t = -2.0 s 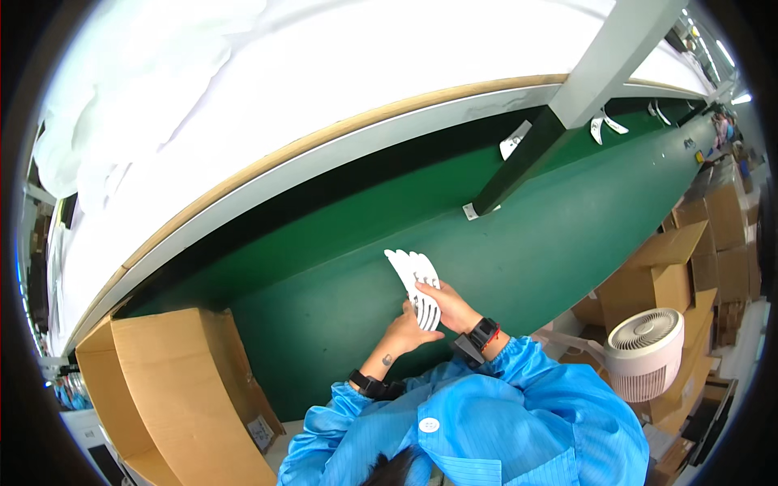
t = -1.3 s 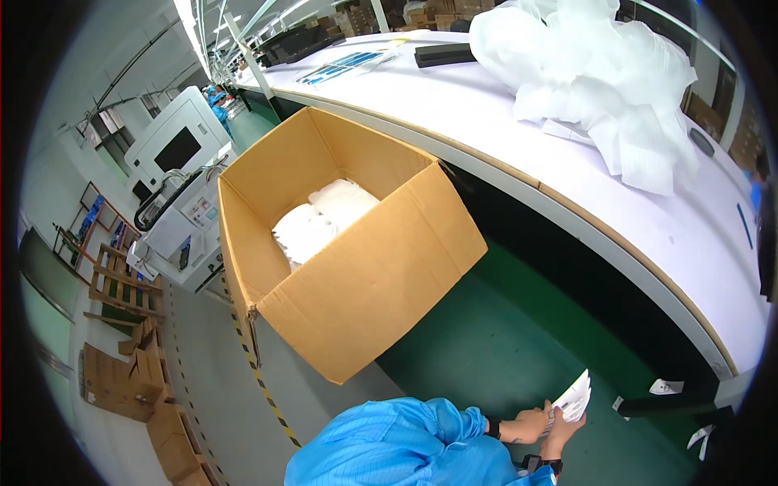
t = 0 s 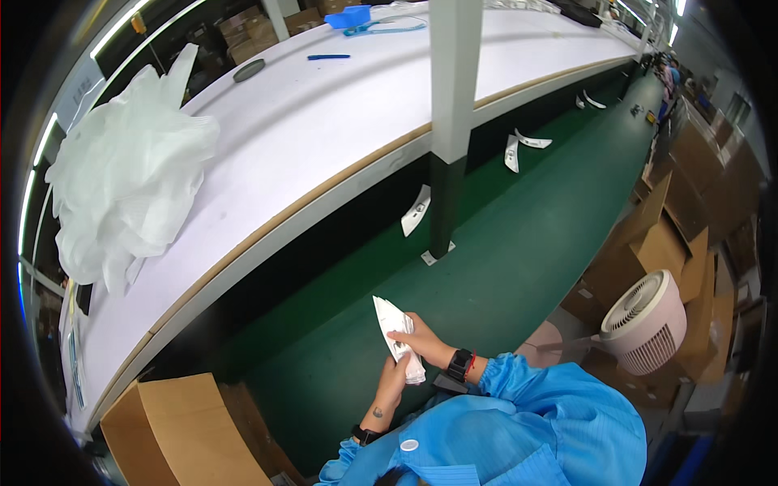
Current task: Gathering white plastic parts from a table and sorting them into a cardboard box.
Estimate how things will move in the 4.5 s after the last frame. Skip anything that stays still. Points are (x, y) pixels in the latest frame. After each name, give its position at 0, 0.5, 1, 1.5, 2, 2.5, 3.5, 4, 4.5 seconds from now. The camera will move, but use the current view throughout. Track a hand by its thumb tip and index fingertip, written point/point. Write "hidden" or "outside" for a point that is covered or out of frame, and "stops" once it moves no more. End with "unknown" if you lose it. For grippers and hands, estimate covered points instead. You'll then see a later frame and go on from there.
stack of white curved plastic parts: (397, 337) (419, 357) (331, 407) hidden (158, 472) (183, 467) stops
left hand: (408, 353)/(411, 350) (424, 387)/(432, 365) (379, 386)/(353, 352) (97, 422)/(85, 418) (190, 456)/(189, 460) (228, 454)/(222, 460) (235, 462)/(218, 468) (237, 461)/(220, 456) (141, 433)/(137, 429)
right hand: (392, 330)/(399, 316) (403, 349)/(390, 348) (408, 357)/(378, 344) (450, 324)/(440, 324) (451, 311)/(448, 308) (447, 322)/(445, 316) (452, 331)/(451, 325) (448, 339)/(447, 334) (465, 323)/(471, 315)

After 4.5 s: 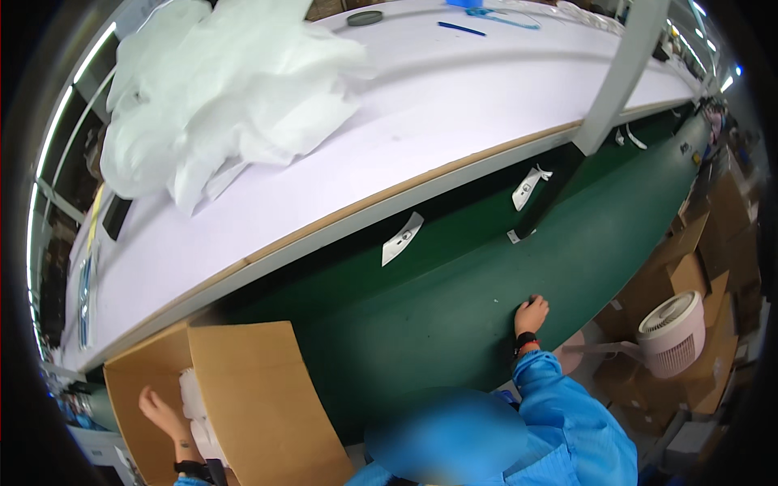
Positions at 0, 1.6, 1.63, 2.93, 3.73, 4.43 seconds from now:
white curved plastic part: (402, 239) hidden hidden hidden (445, 222) (434, 224)
white curved plastic part: (543, 174) (543, 174) (543, 174) (484, 174) (497, 181) hidden
left hand: (155, 393)/(150, 387) (483, 215)/(478, 210) (484, 216)/(478, 211) (459, 190)/(454, 189) (469, 213)/(464, 207) (441, 205)/(428, 202)

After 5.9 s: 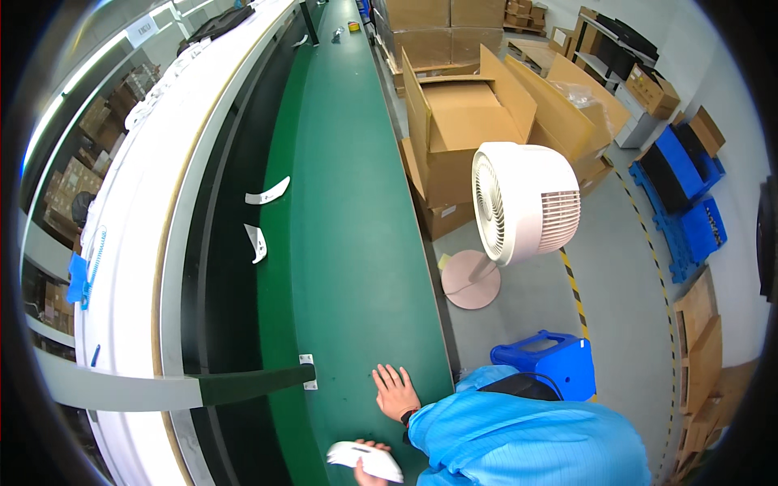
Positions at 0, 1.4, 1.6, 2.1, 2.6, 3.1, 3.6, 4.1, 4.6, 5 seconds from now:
white curved plastic part: (362, 463) (403, 451) (402, 452) (400, 449) (402, 450) (402, 448) (404, 449) (366, 470) (381, 485) outside
white curved plastic part: (365, 459) (405, 447) (405, 448) (403, 445) (405, 445) (405, 444) (407, 444) (366, 465) (381, 479) outside
white curved plastic part: (367, 456) (408, 443) (408, 443) (406, 440) (408, 441) (407, 439) (410, 439) (365, 460) (379, 473) (390, 485)
white curved plastic part: (255, 242) (255, 242) (255, 242) (255, 242) (255, 242) (255, 242) (255, 242) (255, 242) (255, 242) (271, 386)
left hand: (362, 456)/(366, 443) (415, 440)/(418, 428) (408, 445)/(413, 435) (408, 441)/(409, 430) (411, 437)/(416, 425) (410, 442)/(410, 429) (412, 443)/(411, 430) (362, 462)/(361, 448) (377, 476)/(375, 463) outside/(383, 479)
right hand: (380, 393)/(376, 372) (542, 186)/(546, 169) (537, 185)/(539, 169) (543, 182)/(543, 168) (541, 180)/(540, 167) (542, 183)/(550, 160) (547, 181)/(554, 160) (381, 387)/(366, 380) (321, 449)/(316, 435) (286, 403)/(280, 399)

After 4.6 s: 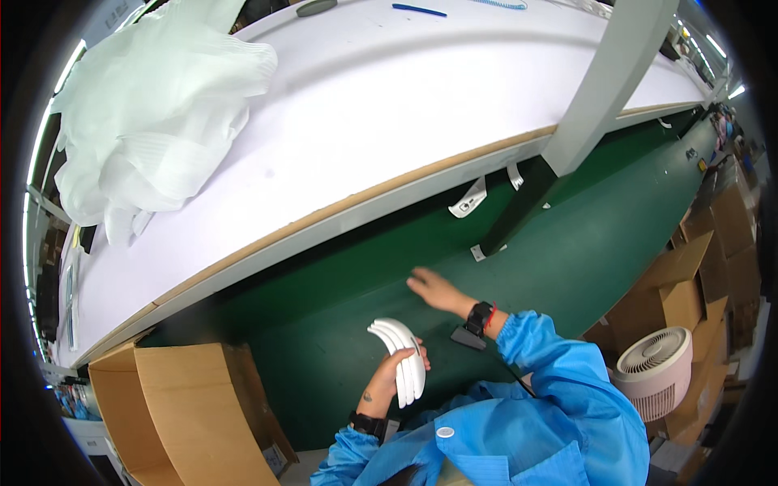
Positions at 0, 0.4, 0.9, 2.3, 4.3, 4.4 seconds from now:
white curved plastic part: (394, 356) (368, 370) (386, 334) (397, 357) (383, 366) (383, 367)
white curved plastic part: (402, 354) (375, 366) (396, 330) (404, 352) (392, 363) (391, 363)
white curved plastic part: (411, 350) (382, 361) (404, 327) (409, 348) (400, 358) (399, 358)
white curved plastic part: (469, 198) (458, 211) (414, 323) (417, 342) (409, 352) (408, 352)
white curved plastic part: (515, 177) (515, 177) (515, 177) (480, 180) (414, 347) (414, 347)
left hand: (411, 350)/(419, 341) (377, 358)/(384, 351) (409, 332)/(411, 315) (414, 352)/(415, 342) (410, 365)/(410, 345) (408, 364)/(407, 344)
right hand: (410, 281)/(414, 269) (439, 230)/(440, 222) (404, 291)/(390, 286) (475, 206)/(478, 198) (415, 348)/(404, 325) (415, 350)/(403, 326)

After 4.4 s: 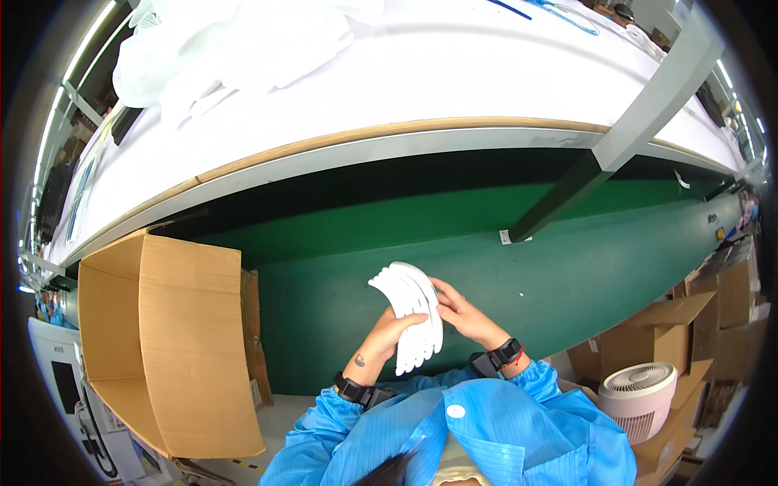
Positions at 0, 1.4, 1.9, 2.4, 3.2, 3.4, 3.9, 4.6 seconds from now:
white curved plastic part: (400, 313) (449, 308) (400, 328) (71, 359) (182, 352) stops
white curved plastic part: (408, 312) (452, 305) (407, 321) (68, 356) (187, 350) stops
white curved plastic part: (417, 310) (456, 303) (411, 316) (63, 354) (190, 348) stops
white curved plastic part: (425, 307) (459, 301) (417, 310) (59, 353) (194, 347) stops
white curved plastic part: (433, 304) (464, 298) (416, 308) hidden (194, 345) (197, 347) stops
left hand: (426, 317)/(428, 299) (461, 325)/(438, 290) (431, 352)/(391, 305) (83, 366)/(61, 352) (213, 365)/(196, 357) (214, 366)/(198, 359) (221, 364)/(192, 350) (222, 361)/(193, 349)
right hand: (437, 303)/(429, 279) (462, 267)/(445, 264) (464, 256)/(421, 250) (372, 287)/(365, 290) (421, 270)/(418, 294) (420, 272)/(417, 297) stops

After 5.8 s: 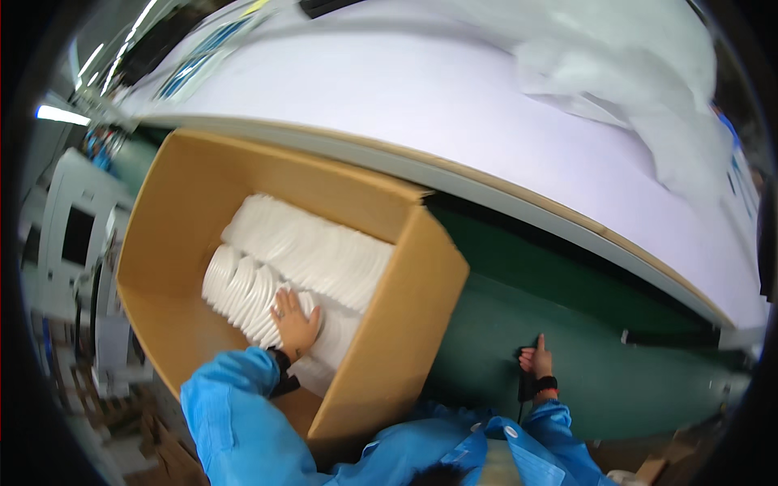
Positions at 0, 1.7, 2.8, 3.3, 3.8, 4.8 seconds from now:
left hand: (315, 311)/(288, 292) (364, 346)/(323, 278) (450, 339)/(424, 331) (445, 336)/(420, 329) unknown
right hand: (542, 332)/(523, 351) (586, 366)/(576, 375) (601, 409)/(605, 421) (604, 406)/(608, 419) stops

